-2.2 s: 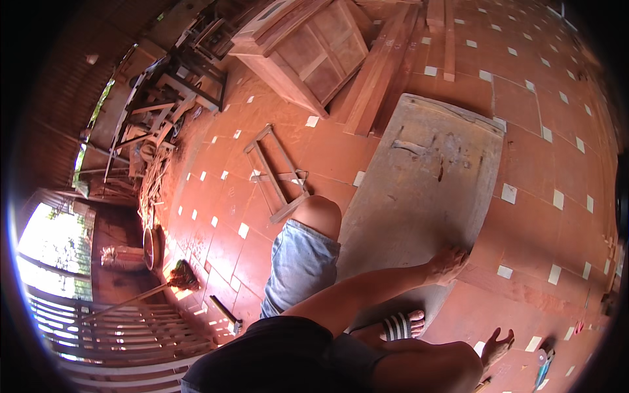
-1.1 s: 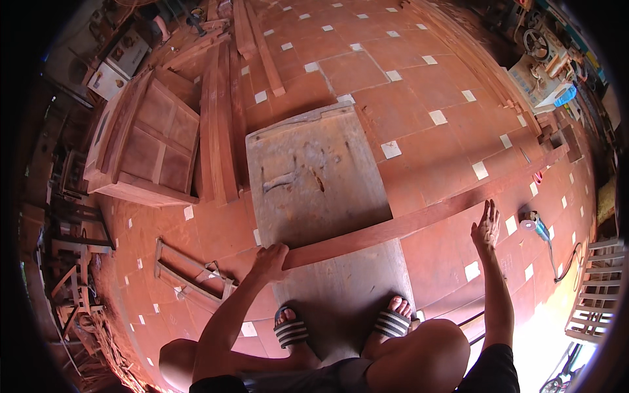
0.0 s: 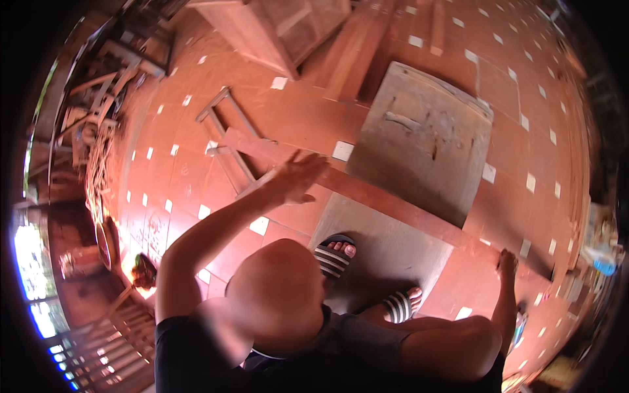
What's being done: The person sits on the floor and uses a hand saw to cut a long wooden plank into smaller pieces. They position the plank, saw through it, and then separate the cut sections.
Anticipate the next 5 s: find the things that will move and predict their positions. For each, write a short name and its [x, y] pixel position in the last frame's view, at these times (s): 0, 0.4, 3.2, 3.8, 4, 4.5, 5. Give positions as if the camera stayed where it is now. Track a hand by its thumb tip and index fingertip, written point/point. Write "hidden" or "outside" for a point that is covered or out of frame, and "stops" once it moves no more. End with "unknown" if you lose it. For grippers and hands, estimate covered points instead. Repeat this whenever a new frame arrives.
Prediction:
long reddish wooden plank: [403, 211] [363, 184] [292, 238] [273, 235] [273, 241] [259, 241] [261, 256]
left hand: [298, 201]/[313, 167] [341, 200]/[342, 178] [260, 301]/[249, 293] [260, 297]/[248, 288] [261, 293]/[251, 285] [251, 267]/[243, 255] [260, 262]/[249, 246]
right hand: [500, 259]/[501, 252] [499, 265]/[503, 250] [287, 208]/[286, 205] [275, 201]/[270, 198] [286, 205]/[284, 200] [314, 194]/[309, 184] [330, 190]/[325, 181]

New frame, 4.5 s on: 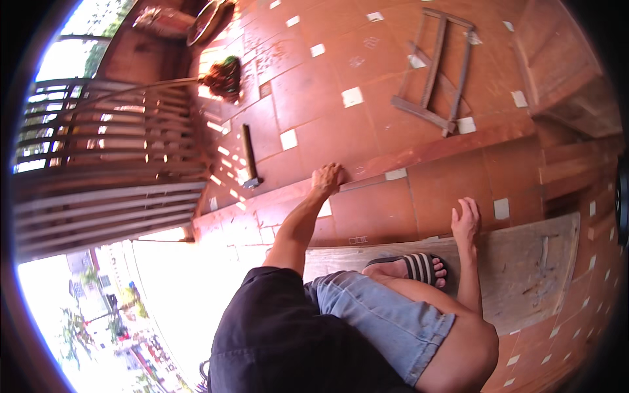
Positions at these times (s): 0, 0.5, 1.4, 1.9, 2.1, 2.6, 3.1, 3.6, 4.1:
long reddish wooden plank: [362, 172] [350, 184] [371, 167] [395, 151] [410, 145] [456, 156] stops
left hand: [335, 186]/[339, 170] [346, 191]/[352, 168] [338, 188]/[336, 169] [338, 185]/[333, 163] [364, 162]/[356, 144] [517, 152]/[504, 130] [530, 149]/[520, 140] [533, 149]/[524, 135] [542, 148]/[529, 138]
right hand: [455, 210]/[461, 201] [461, 217]/[466, 208] [524, 250]/[531, 241] [523, 315]/[529, 309] [516, 301]/[522, 296] [524, 318]/[532, 312] [507, 352]/[513, 348] [491, 357]/[497, 353] [498, 354]/[504, 350]

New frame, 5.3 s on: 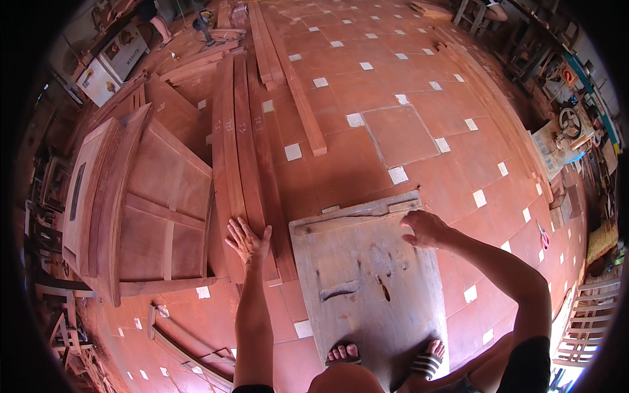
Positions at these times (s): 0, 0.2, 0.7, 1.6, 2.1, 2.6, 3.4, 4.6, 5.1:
long reddish wooden plank with chalk mark: [293, 79] [293, 79] [299, 84] [355, 121] [429, 255] [439, 297] [445, 314] [425, 347] [380, 325]
wooden frame saw: [500, 360] [500, 360] [500, 360] [500, 360] [500, 360] [500, 360] [470, 371] [517, 365] [515, 372]
right hand: [404, 239]/[403, 226] [366, 195]/[369, 184] [316, 156]/[337, 148] [394, 223]/[407, 218] [439, 360]/[454, 350] outside outside outside outside

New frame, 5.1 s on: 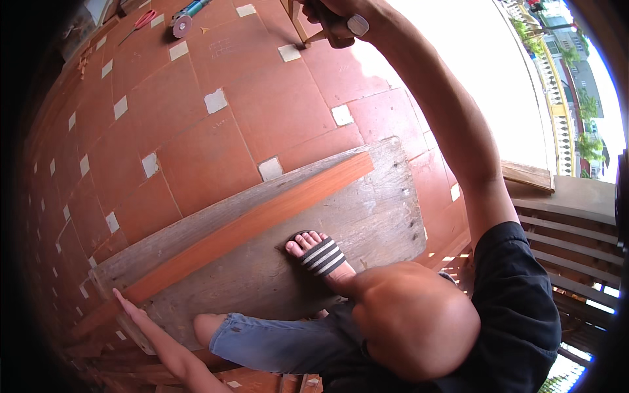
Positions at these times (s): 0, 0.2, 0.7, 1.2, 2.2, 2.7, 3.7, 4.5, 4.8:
long reddish wooden plank with chalk mark: [221, 241] [230, 239] [209, 244] [196, 252] [203, 225] [246, 213] [322, 177] [271, 192] [247, 197]
wooden frame saw: [313, 22] [350, 27] outside outside outside [315, 17] outside [341, 39] [270, 40]
left hand: [115, 283]/[119, 288] [114, 280]/[119, 285] [143, 260]/[142, 286] [226, 225]/[215, 260] [160, 231]/[152, 259] [305, 196]/[285, 160] [332, 189]/[334, 161] [161, 247]/[139, 235] [167, 248]/[142, 233]
right hand: outside/[309, 5] outside outside outside outside outside [348, 4]/[359, 17] [393, 90]/[410, 110] [343, 118]/[375, 148]

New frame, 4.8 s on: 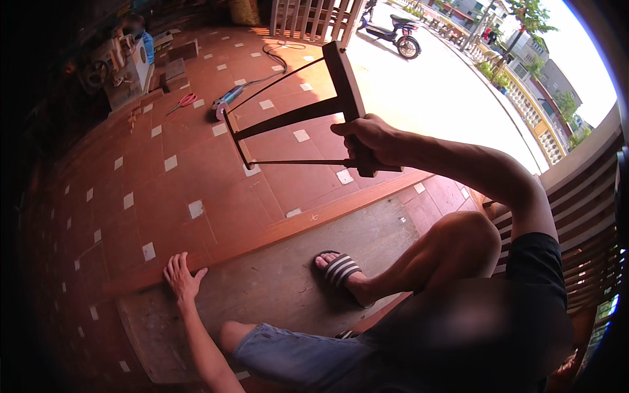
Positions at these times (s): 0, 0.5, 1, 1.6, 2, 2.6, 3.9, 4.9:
long reddish wooden plank with chalk mark: [280, 231] [242, 245] [271, 235] [302, 228] [300, 224] [321, 219] [342, 229] [251, 245]
wooden frame saw: [293, 117] [201, 197] [199, 212] [210, 215] [236, 192] [273, 181] [277, 175] [279, 159]
left hand: [206, 269]/[187, 251] [209, 268]/[190, 251] [200, 271]/[186, 253] [195, 274]/[182, 255] [193, 275]/[181, 256] [191, 274]/[176, 253] [225, 262]/[219, 251] [204, 273]/[186, 251]
right hand: [339, 130]/[355, 139] [253, 220]/[266, 227] [244, 256]/[254, 265] [243, 262]/[256, 270] [281, 231]/[283, 228] [301, 225]/[298, 218] [288, 219]/[291, 222] [319, 193]/[326, 189]

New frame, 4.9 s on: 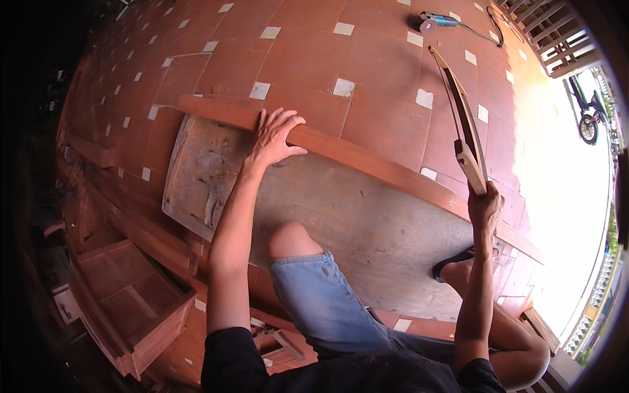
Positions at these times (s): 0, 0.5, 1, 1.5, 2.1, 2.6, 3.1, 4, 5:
long reddish wooden plank with chalk mark: [374, 165] [360, 156] [351, 153] [347, 150] [345, 148] [346, 149] [344, 149] [349, 149] [354, 147]
wooden frame saw: [466, 118] [400, 95] [359, 118] [355, 121] [357, 123] [358, 122] [359, 129] [362, 133] [360, 121]
left hand: [303, 151]/[303, 119] [306, 149]/[305, 122] [306, 148]/[304, 122] [305, 148]/[305, 121] [306, 147]/[304, 121] [305, 147]/[305, 120] [305, 147]/[304, 121] [255, 100]/[224, 115] [261, 98]/[225, 113]
right hand: [473, 183]/[480, 185] [432, 185]/[423, 203] [378, 203]/[384, 223] [371, 207]/[380, 226] [372, 205]/[384, 226] [368, 202]/[378, 222] [372, 215]/[382, 233] [374, 224]/[384, 245] [358, 173]/[364, 190]

